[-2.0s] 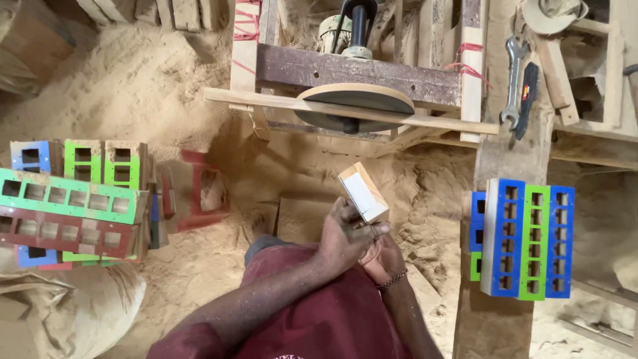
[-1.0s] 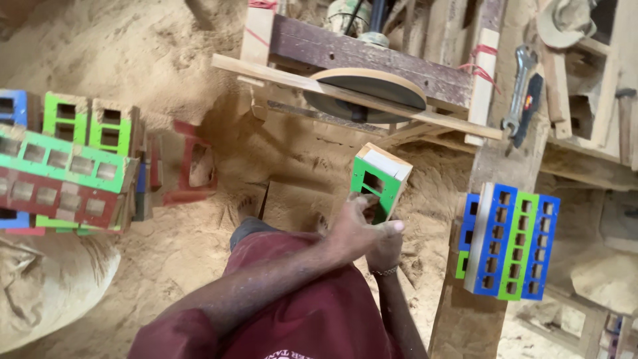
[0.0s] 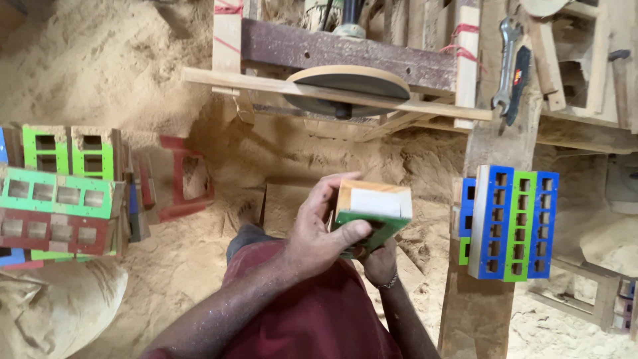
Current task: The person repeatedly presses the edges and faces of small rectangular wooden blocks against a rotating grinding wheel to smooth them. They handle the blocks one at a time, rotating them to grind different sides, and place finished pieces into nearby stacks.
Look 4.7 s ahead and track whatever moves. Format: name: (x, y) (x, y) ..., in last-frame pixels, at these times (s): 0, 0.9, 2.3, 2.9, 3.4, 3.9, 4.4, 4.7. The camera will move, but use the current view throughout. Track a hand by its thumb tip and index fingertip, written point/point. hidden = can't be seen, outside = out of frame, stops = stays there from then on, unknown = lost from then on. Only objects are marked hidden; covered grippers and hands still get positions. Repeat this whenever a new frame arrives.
green-faced wooden block with square holes: (371, 215) (362, 198) (336, 168) (345, 165) (353, 165) (360, 166) (373, 169) (389, 166)
left hand: (366, 228)/(359, 182) (371, 172)/(356, 153) (329, 128)/(331, 135) (340, 127)/(340, 132) (347, 129)/(343, 135) (357, 129)/(351, 134) (371, 133)/(368, 138) (385, 131)/(382, 138)
right hand: (356, 235)/(356, 217) (378, 206)/(362, 182) (354, 138)/(346, 146) (365, 137)/(351, 144) (374, 133)/(355, 144) (379, 138)/(365, 146) (394, 139)/(378, 147) (411, 130)/(390, 144)

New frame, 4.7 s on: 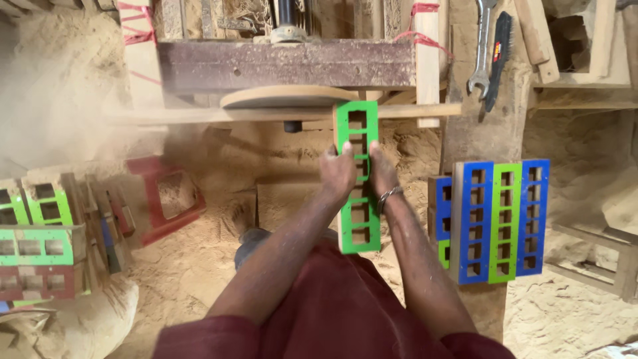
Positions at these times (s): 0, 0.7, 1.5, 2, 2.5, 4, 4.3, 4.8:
green-faced wooden block with square holes: (358, 177) (370, 354) (307, 301) (231, 246) (196, 120) (356, 129) (358, 259) outside
left hand: (347, 141)/(348, 146) (348, 278)/(347, 230) (288, 221)/(298, 216) (232, 192)/(251, 184) (205, 109)/(216, 110) (267, 142)/(272, 145) (267, 186)/(273, 188) (333, 269)/(341, 250)
right hand: (376, 137)/(361, 150) (379, 270)/(370, 232) (292, 237)/(305, 209) (362, 194)/(353, 177) (308, 103)/(301, 108) (381, 154)/(369, 140) (406, 262)/(366, 227) (431, 299)/(443, 287)

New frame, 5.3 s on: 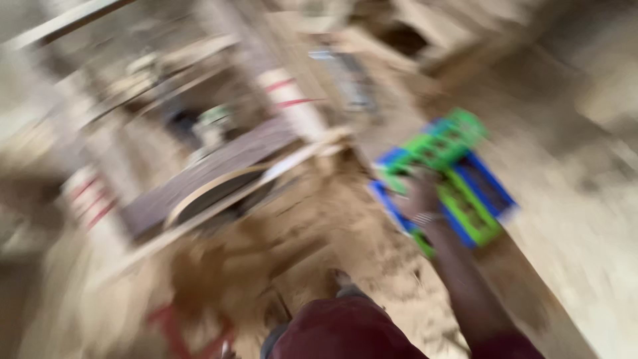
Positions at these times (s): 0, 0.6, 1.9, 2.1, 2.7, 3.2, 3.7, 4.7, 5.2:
green-faced wooden block with square holes: hidden outside (196, 332) (215, 314) (229, 290) (235, 279) (250, 257) (285, 232) (261, 287)
left hand: (239, 333)/(237, 334) outside (206, 337)/(208, 322) (232, 317)/(230, 308) (214, 270)/(225, 259) (217, 252)/(234, 249) (234, 233)/(247, 231) (286, 210)/(287, 203) (254, 272)/(259, 257)
right hand: (389, 186)/(394, 174) (323, 284)/(323, 264) (241, 323)/(225, 294) (253, 304)/(246, 283) (242, 254)/(241, 247) (238, 240)/(250, 227) (253, 222)/(255, 231) (300, 197)/(297, 201) (280, 251)/(276, 243)

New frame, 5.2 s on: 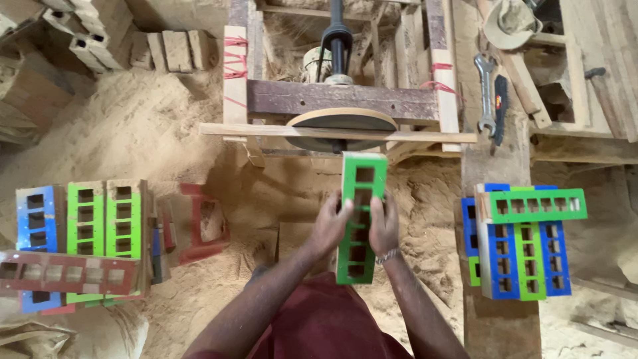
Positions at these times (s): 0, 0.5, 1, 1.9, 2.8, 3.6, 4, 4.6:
green-faced wooden block with square holes: (360, 217) (328, 194) (360, 189) (399, 185) (371, 257) (341, 219) (343, 201) (285, 143)
left hand: (348, 202)/(349, 194) (316, 158)/(325, 165) (348, 160)/(349, 167) (398, 157)/(399, 164) (341, 260)/(345, 228) (344, 238)/(340, 216) (301, 202)/(305, 195) (255, 147)/(259, 149)
right hand: (376, 201)/(371, 192) (338, 161)/(342, 153) (373, 160)/(373, 158) (415, 161)/(408, 157) (374, 254)/(377, 233) (364, 233)/(375, 199) (403, 220)/(395, 214) (348, 142)/(338, 156)

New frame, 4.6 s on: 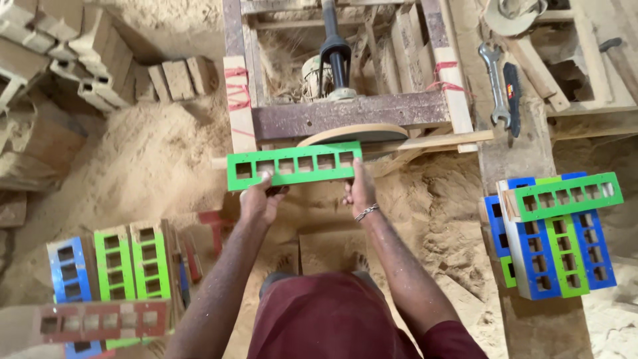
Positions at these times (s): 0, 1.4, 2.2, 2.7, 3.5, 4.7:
green-faced wooden block with square holes: (295, 166) (415, 151) (386, 226) (316, 171) (330, 161) (411, 152)
left hand: (266, 173)/(270, 173) (395, 159)/(393, 158) (339, 247)/(289, 213) (281, 189)/(257, 184) (295, 177)/(273, 173) (381, 166)/(345, 167)
right hand: (358, 157)/(349, 173) (479, 139)/(466, 156) (478, 246)/(454, 226) (380, 164)/(370, 178) (395, 152)/(384, 161) (477, 143)/(461, 154)

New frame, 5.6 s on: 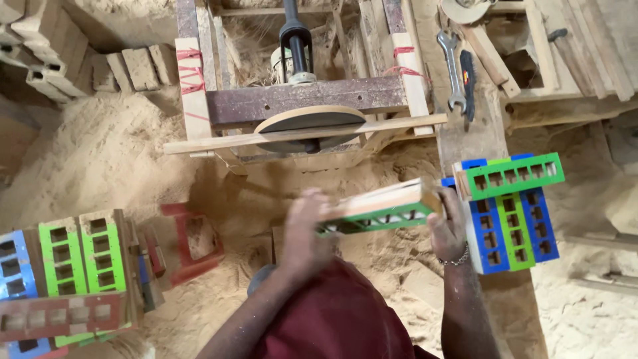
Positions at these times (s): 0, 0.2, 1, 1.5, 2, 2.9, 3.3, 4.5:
green-faced wooden block with square holes: (374, 207) (356, 215) (367, 231) (370, 235) (321, 211) (282, 150) (296, 152) (388, 154)
left hand: (338, 235)/(324, 197) (368, 254)/(359, 200) (387, 281)/(386, 220) (384, 268)/(380, 206) (278, 235)/(284, 227) (248, 159)/(253, 160) (263, 158)/(267, 158) (349, 172)/(350, 168)
right hand: (435, 213)/(431, 189) (417, 229)/(415, 205) (454, 244)/(444, 209) (462, 243)/(447, 212) (396, 199)/(374, 193) (344, 138)/(335, 154) (359, 141)/(346, 154) (457, 146)/(433, 142)

